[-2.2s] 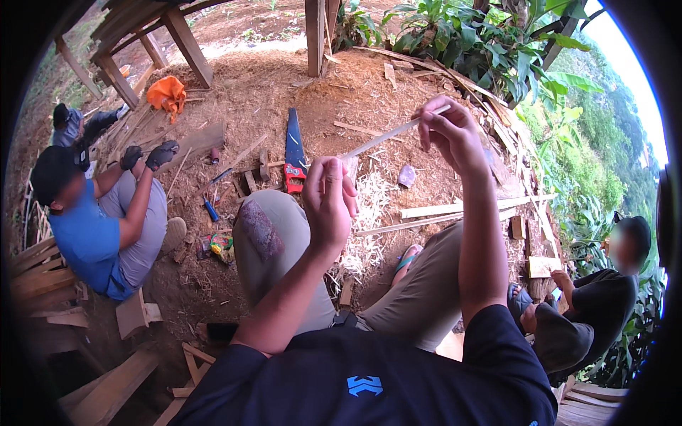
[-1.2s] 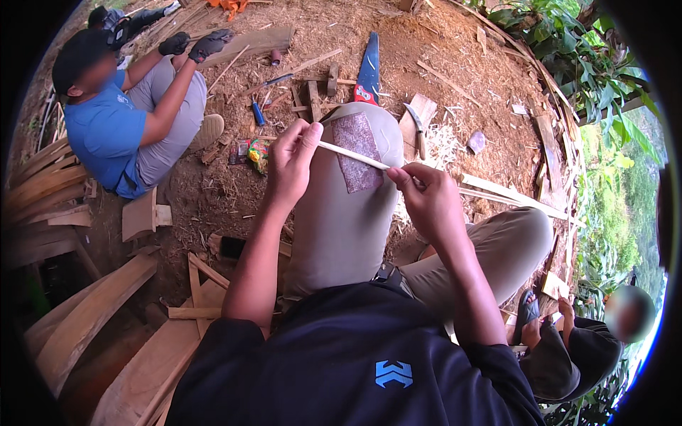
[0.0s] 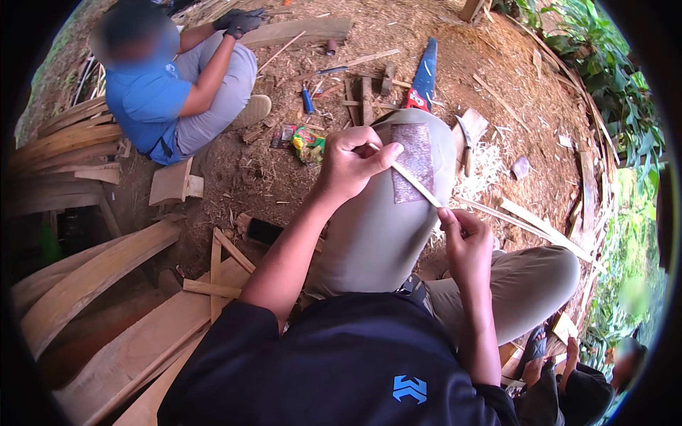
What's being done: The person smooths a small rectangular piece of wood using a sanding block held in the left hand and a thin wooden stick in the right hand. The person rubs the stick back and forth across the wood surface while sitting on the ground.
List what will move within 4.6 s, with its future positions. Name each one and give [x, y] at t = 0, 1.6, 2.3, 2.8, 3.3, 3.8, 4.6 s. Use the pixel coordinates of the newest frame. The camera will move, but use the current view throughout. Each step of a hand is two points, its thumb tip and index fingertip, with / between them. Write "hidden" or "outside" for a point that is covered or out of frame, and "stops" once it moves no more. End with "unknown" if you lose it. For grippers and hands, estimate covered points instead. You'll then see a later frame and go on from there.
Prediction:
thin pale wooden stick: [413, 182] [399, 175] [388, 170] [395, 173] [374, 155] stops
left hand: [396, 147]/[373, 161] [379, 133]/[356, 143] [366, 123]/[347, 137] [371, 128]/[349, 142] [350, 107]/[336, 124] [348, 103]/[333, 123] [348, 105]/[337, 118]
right hand: [443, 208]/[443, 218] [429, 207]/[427, 213] [419, 201]/[425, 219] [423, 204]/[426, 222] [411, 191]/[414, 207] [407, 193]/[411, 209] [408, 191]/[416, 214]

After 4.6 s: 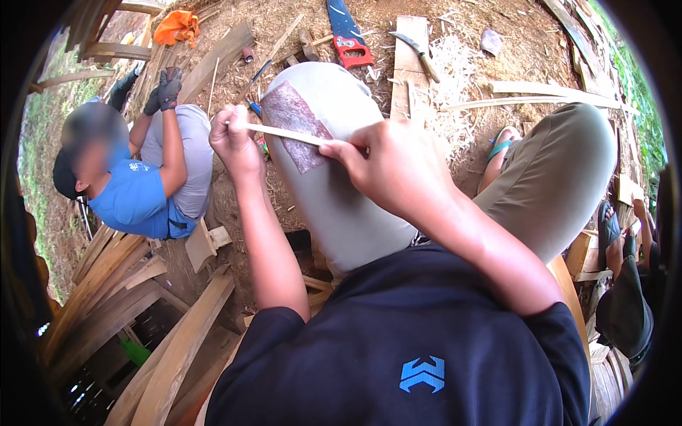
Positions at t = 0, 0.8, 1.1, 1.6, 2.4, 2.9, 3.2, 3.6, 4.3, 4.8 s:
thin pale wooden stick: [290, 134] [296, 139] [296, 137] [310, 147] [314, 141] [330, 130] [309, 121] [317, 123] [303, 120] [317, 129]
left hand: [249, 107]/[250, 123] [254, 108]/[248, 131] [253, 106]/[253, 127] [271, 111]/[264, 129] [270, 102]/[264, 121] [283, 99]/[272, 120] [266, 86]/[260, 107] [265, 88]/[263, 106] [241, 95]/[256, 105] [256, 103]/[266, 116]
right hand: [345, 148]/[377, 163] [344, 158]/[374, 167] [345, 157]/[374, 169] [358, 170]/[381, 182] [358, 165]/[376, 172] [375, 147]/[395, 165] [356, 143]/[379, 157] [359, 141]/[384, 152] [369, 141]/[374, 152] [378, 150]/[381, 156]

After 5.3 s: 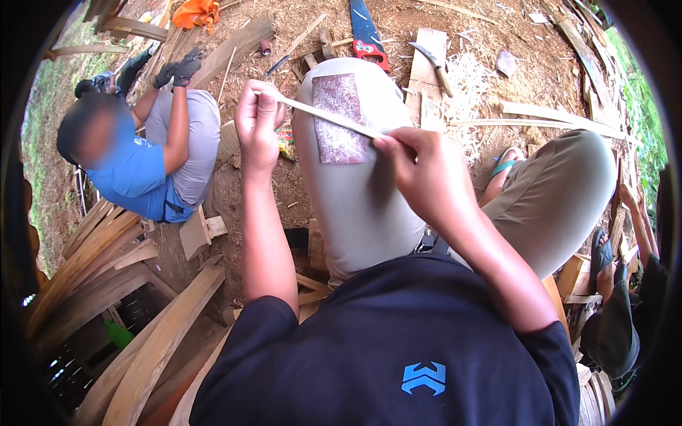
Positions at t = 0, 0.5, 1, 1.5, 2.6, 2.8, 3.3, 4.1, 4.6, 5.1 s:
thin pale wooden stick: [326, 116] [317, 109] [331, 124] [339, 127] [324, 120] [332, 120] [311, 108] [306, 108] [316, 113] [338, 122]
left hand: [267, 90]/[276, 101] [261, 80]/[270, 98] [279, 81]/[284, 105] [279, 92]/[285, 112] [273, 98]/[274, 103] [281, 98]/[281, 102] [265, 78]/[270, 93] [259, 78]/[267, 91] [262, 83]/[269, 97] [274, 86]/[283, 102]
right hand: [383, 142]/[388, 152] [379, 141]/[385, 151] [387, 154]/[398, 175] [395, 157]/[396, 163] [387, 158]/[391, 151] [391, 162]/[396, 156] [371, 138]/[383, 151] [357, 142]/[369, 156] [368, 145]/[380, 156] [394, 163]/[400, 163]

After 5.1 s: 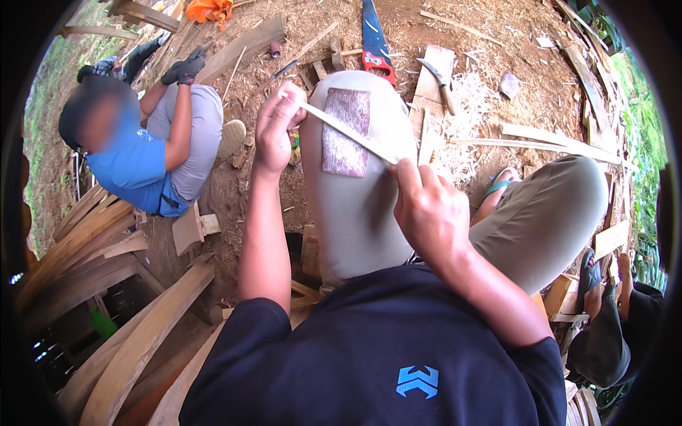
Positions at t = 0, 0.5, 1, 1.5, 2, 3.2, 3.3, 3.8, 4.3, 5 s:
thin pale wooden stick: [345, 130] [328, 121] [318, 117] [326, 116] [349, 129] [330, 109] [363, 125] [347, 119] [337, 105] [342, 118]
left hand: [285, 89]/[292, 106] [272, 88]/[279, 100] [260, 80]/[270, 102] [276, 68]/[283, 93] [297, 77]/[306, 90] [291, 68]/[297, 86] [311, 77]/[317, 92] [304, 69]/[305, 89] [287, 65]/[297, 81] [283, 77]/[295, 91]
right hand: [396, 174]/[402, 175] [381, 146]/[385, 169] [370, 143]/[372, 158] [376, 153]/[380, 173] [391, 163]/[393, 186] [388, 141]/[399, 164] [404, 158]/[412, 180] [389, 155]/[397, 174] [391, 137]/[398, 154] [388, 150]/[397, 155]

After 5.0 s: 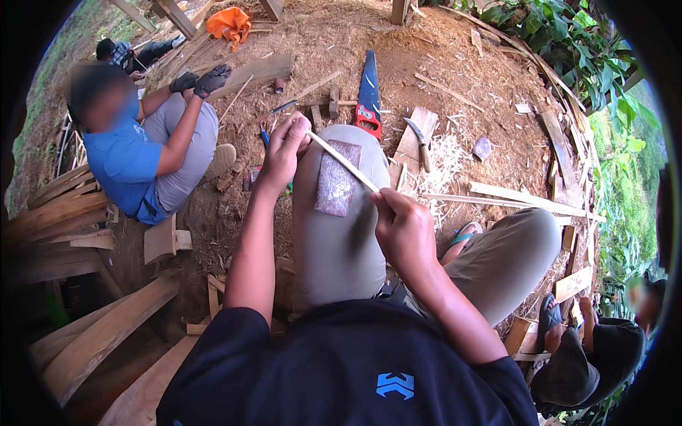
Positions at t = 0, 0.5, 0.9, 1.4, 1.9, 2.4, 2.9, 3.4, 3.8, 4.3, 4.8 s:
thin pale wooden stick: [342, 161] [344, 157] [352, 162] [353, 156] [340, 147] [335, 147] [350, 152] [415, 118] [344, 61] [214, 55] [187, 75]
worn reddish-brown sandpaper piece: [338, 178] [338, 178] [338, 178] [338, 178] [338, 178] [338, 178] [338, 178] [327, 163] [344, 131] [226, 58] [197, 81]
left hand: [300, 114]/[306, 130] [304, 114]/[310, 132] [317, 119]/[319, 134] [313, 118]/[317, 134] [302, 109]/[309, 125] [296, 113]/[303, 129] [310, 116]/[312, 133] [326, 133]/[327, 127] [325, 102]/[324, 97] [206, 56]/[206, 48] [179, 77]/[179, 70]
right hand: [375, 193]/[381, 198] [379, 195]/[386, 200] [388, 190]/[386, 211] [389, 186]/[388, 201] [382, 183]/[383, 188] [382, 194]/[380, 186] [391, 188]/[390, 188] [434, 166]/[422, 181] [393, 99]/[385, 103] [368, 159]/[356, 121] [389, 121]/[392, 111]

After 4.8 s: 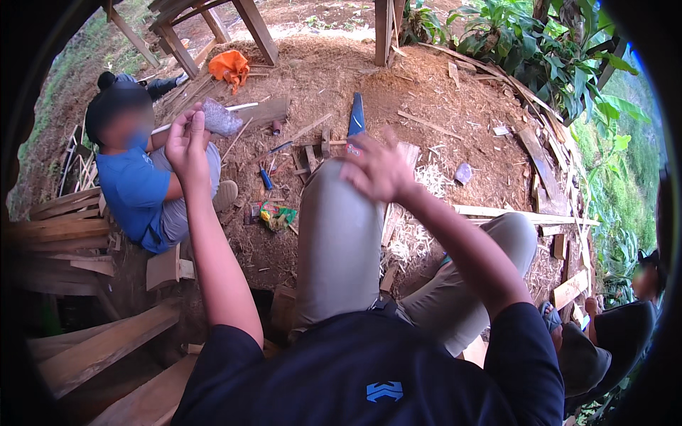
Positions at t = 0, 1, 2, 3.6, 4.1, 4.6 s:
thin pale wooden stick: [205, 113] [197, 118] [273, 70] [367, 94] [421, 102] [444, 116]
worn reddish-brown sandpaper piece: [220, 118] [209, 126] [299, 86] [381, 112] [431, 126] [403, 122]
left hand: [198, 114]/[197, 108] [191, 115]/[191, 109] [248, 70]/[248, 65] [379, 94]/[375, 91] [416, 125]/[414, 123] [397, 122]/[395, 117]
right hand: [365, 153]/[368, 145] [460, 134]/[454, 108] [510, 221]/[513, 200] [455, 114]/[443, 117] [432, 119]/[424, 116] [451, 126]/[438, 129]

